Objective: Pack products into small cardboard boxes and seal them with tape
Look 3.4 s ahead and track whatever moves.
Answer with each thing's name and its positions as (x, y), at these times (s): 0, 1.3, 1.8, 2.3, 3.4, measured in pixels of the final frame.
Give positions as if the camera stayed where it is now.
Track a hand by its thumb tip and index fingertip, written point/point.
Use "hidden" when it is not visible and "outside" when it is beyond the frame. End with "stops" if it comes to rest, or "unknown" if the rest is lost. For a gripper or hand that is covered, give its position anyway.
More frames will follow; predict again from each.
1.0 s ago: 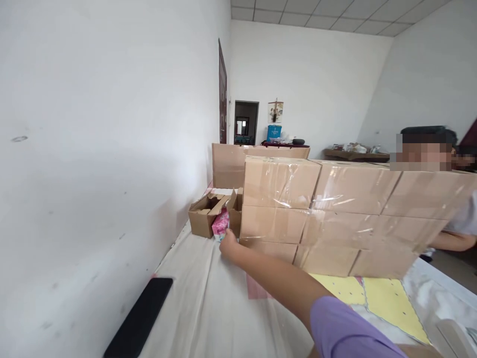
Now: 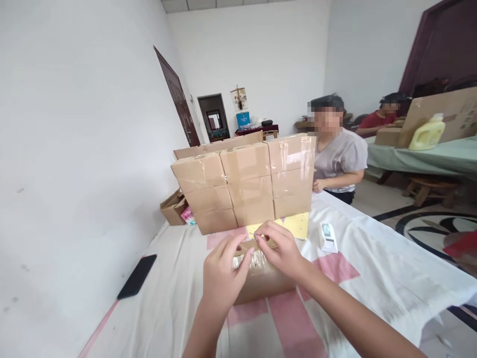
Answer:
small label sticker: (253, 236) (277, 274) (278, 283) (287, 279) (282, 271)
left hand: (248, 248)/(249, 238) (272, 269)/(275, 273) (277, 285)/(280, 292) (273, 276)/(271, 277) (241, 254)/(237, 245)
right hand: (259, 236)/(255, 240) (278, 273)/(275, 285) (282, 280)/(280, 300) (300, 281)/(294, 283) (293, 291)/(281, 282)

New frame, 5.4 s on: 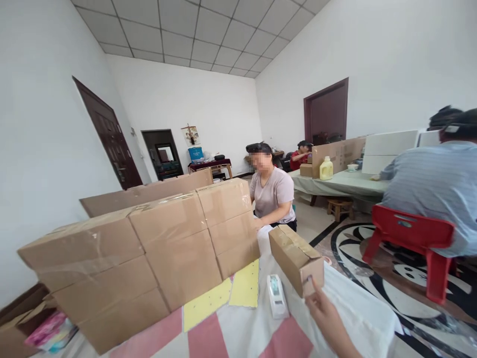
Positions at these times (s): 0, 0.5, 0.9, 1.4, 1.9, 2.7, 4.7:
small taped cardboard box: (295, 258) (282, 247) (282, 247) hidden hidden hidden hidden
small cardboard box with torn flaps: (19, 323) (19, 323) (19, 323) (19, 323) (22, 310) (24, 305) outside
pink pack of wipes: (52, 333) (52, 333) (52, 333) (52, 333) (56, 324) (50, 330) (44, 334)
small label sticker: (308, 281) (323, 339) stops
right hand: (306, 300)/(309, 278) (292, 290)/(292, 290) (147, 332)/(149, 337) (66, 332)/(70, 323) (56, 342)/(59, 328) outside/(41, 333) (49, 335)/(61, 325)

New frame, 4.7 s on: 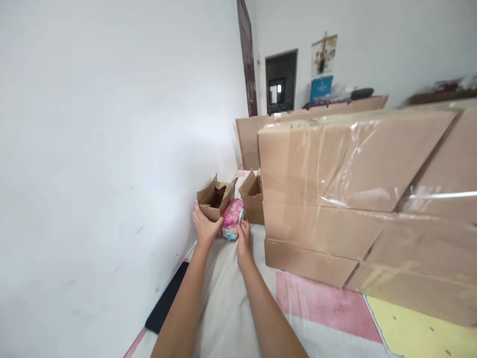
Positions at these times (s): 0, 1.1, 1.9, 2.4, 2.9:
small cardboard box with torn flaps: (215, 199) hidden hidden outside hidden
pink pack of wipes: (233, 218) hidden hidden outside hidden
left hand: (221, 215)/(195, 200) outside/(394, 356) outside/(365, 352) outside/(366, 354) unknown

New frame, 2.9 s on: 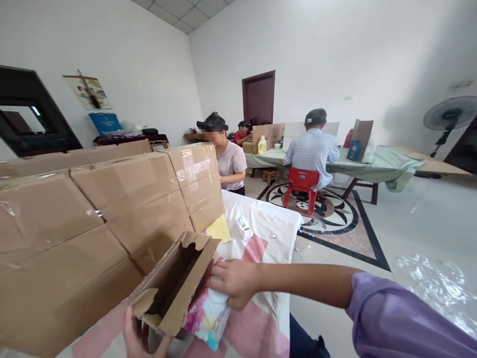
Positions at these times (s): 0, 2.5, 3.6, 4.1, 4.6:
small cardboard box with torn flaps: hidden hidden hidden (209, 280) (197, 294)
pink pack of wipes: (209, 312) (235, 276) (261, 268) hidden hidden
right hand: (227, 301)/(210, 288) (230, 307)/(220, 301) (267, 277)/(240, 274) unknown

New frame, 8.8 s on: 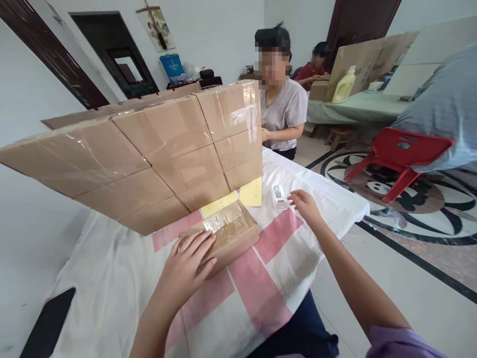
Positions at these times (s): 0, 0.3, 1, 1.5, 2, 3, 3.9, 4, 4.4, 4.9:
left hand: (212, 257)/(216, 237) (210, 256)/(215, 237) (285, 211)/(266, 193) (288, 208)/(269, 189) (288, 208)/(269, 189) (285, 208)/(270, 189) (281, 214)/(270, 192) stops
right hand: (291, 197)/(290, 195) (286, 185)/(286, 185) (283, 177)/(282, 180) (283, 177)/(283, 181) (281, 176)/(282, 182) (286, 197)/(286, 202) (286, 204)/(294, 215) (286, 204)/(295, 214) (286, 206)/(291, 214) (287, 204)/(283, 211)

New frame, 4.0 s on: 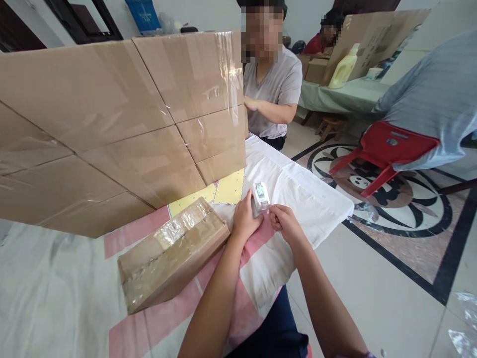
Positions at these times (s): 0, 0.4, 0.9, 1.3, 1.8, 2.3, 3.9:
left hand: (261, 214)/(251, 189) (264, 212)/(251, 189) (263, 212)/(251, 189) (263, 212)/(252, 190) (262, 211)/(250, 190) (262, 210)/(251, 191) (266, 198)/(266, 204)
right hand: (267, 206)/(276, 218) (267, 208)/(271, 217) (268, 205)/(263, 212) (266, 211)/(264, 216) (263, 212)/(261, 217) (264, 211)/(261, 212) (264, 188)/(266, 178)

